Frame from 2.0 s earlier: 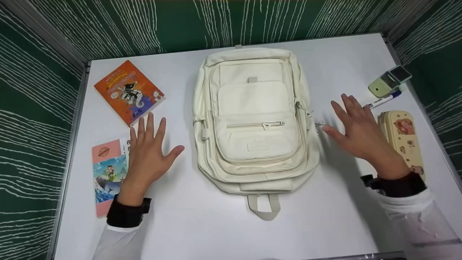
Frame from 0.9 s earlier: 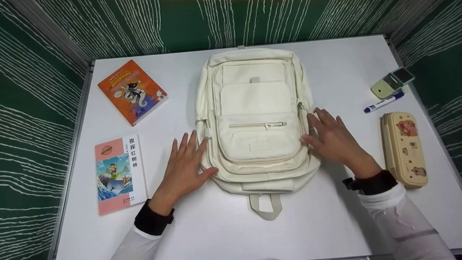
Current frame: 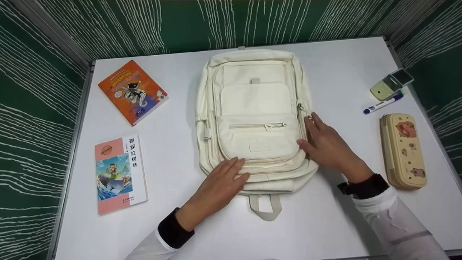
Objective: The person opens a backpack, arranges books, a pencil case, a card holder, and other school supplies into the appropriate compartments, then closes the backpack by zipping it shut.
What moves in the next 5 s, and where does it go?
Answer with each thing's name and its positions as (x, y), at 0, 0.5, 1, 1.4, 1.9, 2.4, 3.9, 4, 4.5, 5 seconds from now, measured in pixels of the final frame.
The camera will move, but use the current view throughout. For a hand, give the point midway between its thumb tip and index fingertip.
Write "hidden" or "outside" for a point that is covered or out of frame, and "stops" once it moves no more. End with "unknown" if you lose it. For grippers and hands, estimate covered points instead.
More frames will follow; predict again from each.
cream backpack: (256, 121) (256, 122) (257, 126) (256, 126) (256, 125) (257, 125) (264, 123) (265, 123) (266, 121) (267, 119)
left hand: (253, 177) (244, 179) (231, 177) (223, 171) (239, 181) (244, 179) (211, 148) (211, 145) (209, 132) (210, 124)
right hand: (312, 128) (314, 131) (313, 145) (311, 159) (329, 112) (328, 117) (321, 163) (320, 165) (314, 172) (308, 173)

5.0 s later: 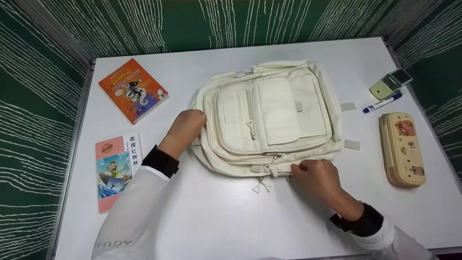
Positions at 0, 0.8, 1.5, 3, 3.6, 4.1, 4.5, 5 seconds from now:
left hand: (211, 122) (255, 169) (277, 193) (269, 191) (259, 183) (245, 185) (228, 181) (212, 161)
right hand: (308, 171) (307, 172) (306, 172) (303, 173) (292, 167) (301, 167) (306, 165) (308, 164)

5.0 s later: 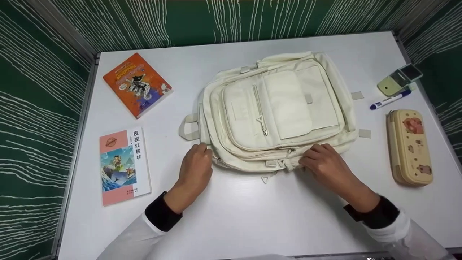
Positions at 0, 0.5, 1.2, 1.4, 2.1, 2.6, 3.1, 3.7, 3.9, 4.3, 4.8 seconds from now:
cream backpack: (277, 113) (278, 110) (277, 109) (275, 109) (269, 109) (268, 108) (268, 108) (269, 110) (271, 112) (273, 113) (275, 114)
left hand: (215, 156) (209, 148) (222, 168) (230, 176) (253, 188) (261, 185) (261, 181) (246, 177) (239, 168) (224, 154) (209, 151)
right hand: (312, 161) (311, 159) (321, 151) (327, 147) (332, 130) (317, 132) (276, 169) (289, 169) (295, 170) (301, 171) (314, 168)

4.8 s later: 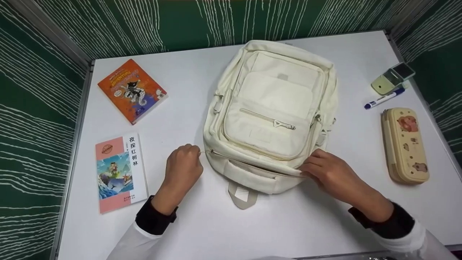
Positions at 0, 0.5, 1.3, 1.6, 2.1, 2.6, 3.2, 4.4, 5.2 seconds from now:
left hand: (206, 155) (214, 178) (230, 188) (231, 185) (220, 172) (204, 151) (203, 137) (202, 118) (149, 147)
right hand: (310, 169) (323, 161) (328, 157) (288, 167) (282, 167) (281, 168) (284, 164) (284, 166) (282, 161)

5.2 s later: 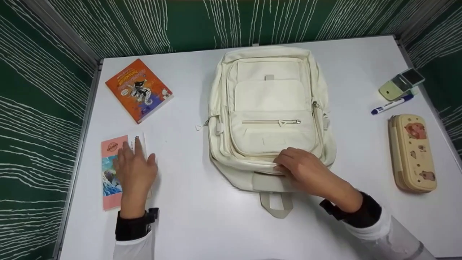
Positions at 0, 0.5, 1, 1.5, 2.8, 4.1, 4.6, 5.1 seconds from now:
pink and white book: (124, 170) (125, 168) (124, 170) (128, 171) (218, 196) hidden hidden hidden
left hand: (153, 146) (128, 179) (127, 182) (125, 185) (198, 191) unknown
right hand: (285, 165) (286, 161) (286, 161) (287, 158) (295, 141) (288, 151) stops

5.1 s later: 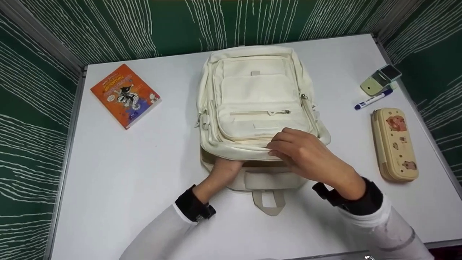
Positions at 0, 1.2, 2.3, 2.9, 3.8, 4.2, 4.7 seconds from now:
orange book: (126, 96) (126, 96) (125, 93) (124, 93) (146, 94) (154, 105) (212, 183)
right hand: (278, 151) (274, 162) (274, 163) (275, 163) (276, 157) (277, 152) (278, 143)

